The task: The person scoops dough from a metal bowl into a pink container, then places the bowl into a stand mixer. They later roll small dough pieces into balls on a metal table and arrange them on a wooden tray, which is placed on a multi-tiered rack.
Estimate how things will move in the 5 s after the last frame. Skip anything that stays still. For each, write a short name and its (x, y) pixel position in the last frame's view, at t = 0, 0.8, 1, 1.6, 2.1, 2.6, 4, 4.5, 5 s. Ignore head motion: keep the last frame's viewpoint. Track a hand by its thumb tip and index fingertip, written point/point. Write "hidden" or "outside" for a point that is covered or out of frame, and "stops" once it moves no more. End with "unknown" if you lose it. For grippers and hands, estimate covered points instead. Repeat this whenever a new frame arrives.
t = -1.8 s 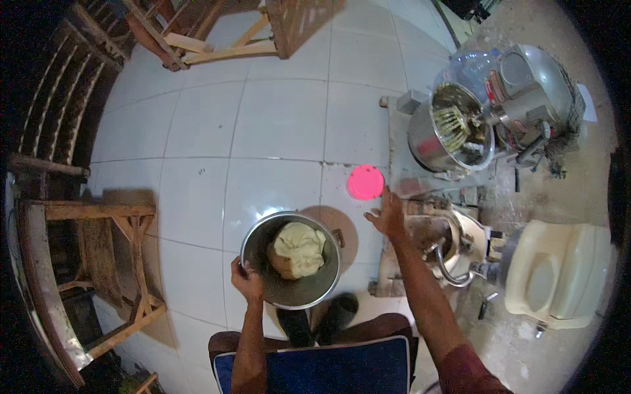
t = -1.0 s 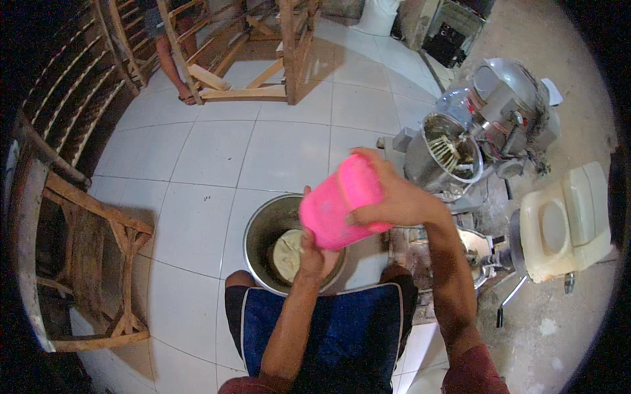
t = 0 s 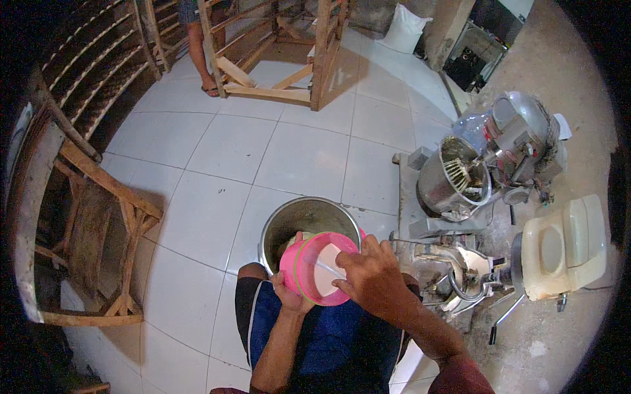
metal mixing bowl with dough: (308, 225) (308, 225) (308, 225) (308, 225) (308, 225) (308, 225) (308, 225) (308, 225) (307, 250)
pink plastic container: (317, 268) (292, 265) (284, 266) (261, 268) (250, 276) (267, 273) (353, 259) (388, 216) (366, 220)
pink round lid: hidden hidden hidden hidden hidden (360, 234) (380, 259) (408, 207) (370, 215)
small spoon: (330, 269) (317, 271) (306, 276) (277, 257) (330, 245) (260, 256) hidden hidden hidden
left hand: (280, 273)/(299, 235) (261, 277)/(270, 238) unknown
right hand: (343, 279)/(344, 265) (322, 272)/(322, 265) (313, 270)/(314, 269) (291, 262)/(292, 254) (341, 240)/(339, 237) (363, 215)/(358, 185) (377, 301)/(383, 243) (402, 234)/(409, 181) (350, 230)/(362, 206)

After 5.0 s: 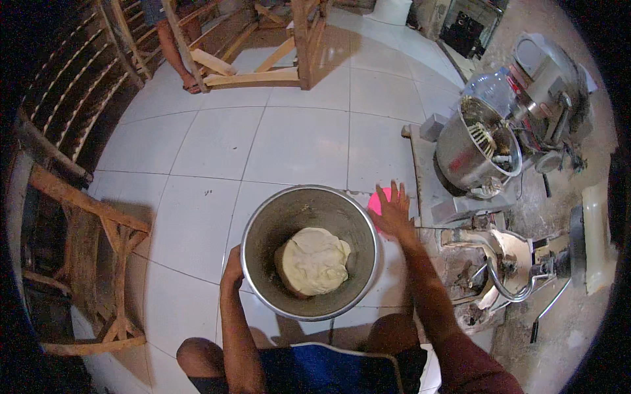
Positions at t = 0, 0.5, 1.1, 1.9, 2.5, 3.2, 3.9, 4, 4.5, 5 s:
metal mixing bowl with dough: (310, 252) (306, 263) (376, 254) (437, 217) (508, 262) stops
black plastic tray: hidden outside outside outside outside outside outside outside (526, 391) (541, 379)
left hand: (244, 250)/(248, 250) (265, 242)/(272, 247) (369, 190)/(366, 196) (427, 175)/(417, 171) (445, 195)/(433, 188) (484, 283)/(479, 268) (511, 391)/(495, 381) outside (502, 377)/(495, 380) (501, 351)/(498, 352)
right hand: (362, 222)/(373, 191) (369, 277)/(380, 262) (386, 315)/(397, 307) (464, 308)/(467, 303) (537, 346)/(529, 342) unknown

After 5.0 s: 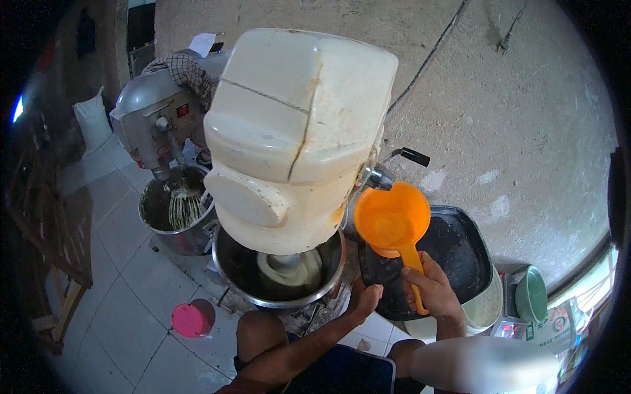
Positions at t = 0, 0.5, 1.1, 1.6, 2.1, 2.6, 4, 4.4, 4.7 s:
orange plastic dipper: (392, 219) (365, 222) (373, 226) (490, 253) (497, 285) (511, 267) hidden hidden hidden
black plastic tray: (439, 261) (421, 252) (426, 258) (480, 275) (476, 289) (492, 271) hidden hidden hidden
left hand: (378, 287)/(375, 292) (357, 282)/(354, 292) (370, 284)/(367, 293) (408, 286)/(406, 272) (458, 288)/(440, 286) (407, 334)/(404, 336) unknown
right hand: (405, 269)/(403, 263) (380, 273)/(381, 263) (391, 273)/(391, 269) (474, 289)/(468, 286) (505, 313)/(502, 311) (453, 280)/(447, 278) unknown

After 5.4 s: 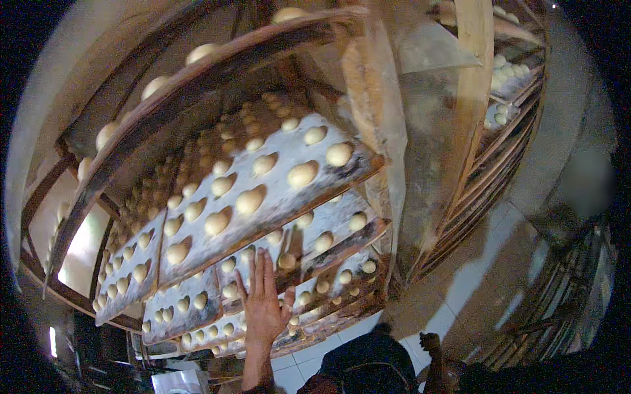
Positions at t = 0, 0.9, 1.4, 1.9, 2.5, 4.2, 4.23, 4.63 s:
small dough ball: hidden hidden hidden hidden (585, 260) hidden hidden (575, 298)
left hand: (292, 285)/(273, 258) (529, 227)/(529, 224) (587, 279)/(582, 283) (589, 280)/(587, 278) (582, 252)/(580, 254) (588, 260)/(589, 258) stops
right hand: (419, 337)/(419, 340) (583, 279)/(588, 279) (596, 267)/(592, 273) (586, 265)/(583, 268) (590, 251)/(590, 253) (569, 288)/(571, 292) (571, 288)/(573, 291) (577, 292)/(578, 295)

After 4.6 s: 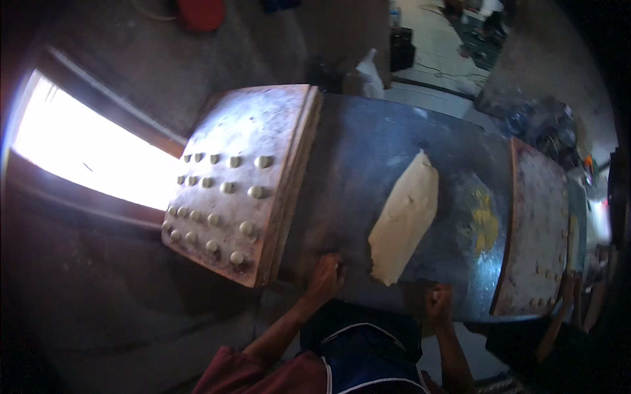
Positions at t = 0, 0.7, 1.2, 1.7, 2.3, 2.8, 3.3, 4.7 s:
small dough ball: (340, 269) (274, 140) (269, 140) stops
small dough ball: (435, 295) (267, 95) (277, 116) stops
left hand: (338, 266)/(338, 257) (272, 147)/(254, 118) (368, 276)/(369, 255) (377, 295)/(378, 280) (385, 276)/(386, 286) (379, 311)/(381, 305) (355, 267)/(345, 259) (329, 275)/(332, 265)
right hand: (424, 292)/(431, 287) (265, 109)/(276, 70) (431, 282)/(446, 273) (385, 287)/(373, 299) (380, 340)/(376, 333) (355, 285)/(358, 267) (406, 283)/(412, 281) (438, 291)/(442, 284)

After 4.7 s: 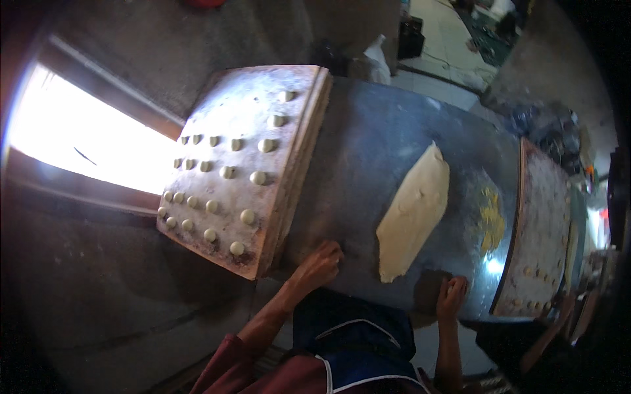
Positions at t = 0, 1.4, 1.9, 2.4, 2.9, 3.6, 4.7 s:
left hand: (339, 265)/(342, 255) (423, 229)/(425, 196) (392, 296)/(394, 252) (387, 280)/(390, 269) (400, 264)/(409, 276) (358, 277)/(362, 268) (339, 246)/(335, 240)
right hand: (444, 287)/(449, 281) (485, 236)/(506, 228) (424, 272)/(393, 233) (400, 287)/(387, 287) (393, 312)/(392, 310) (392, 282)/(393, 274) (426, 281)/(434, 279)

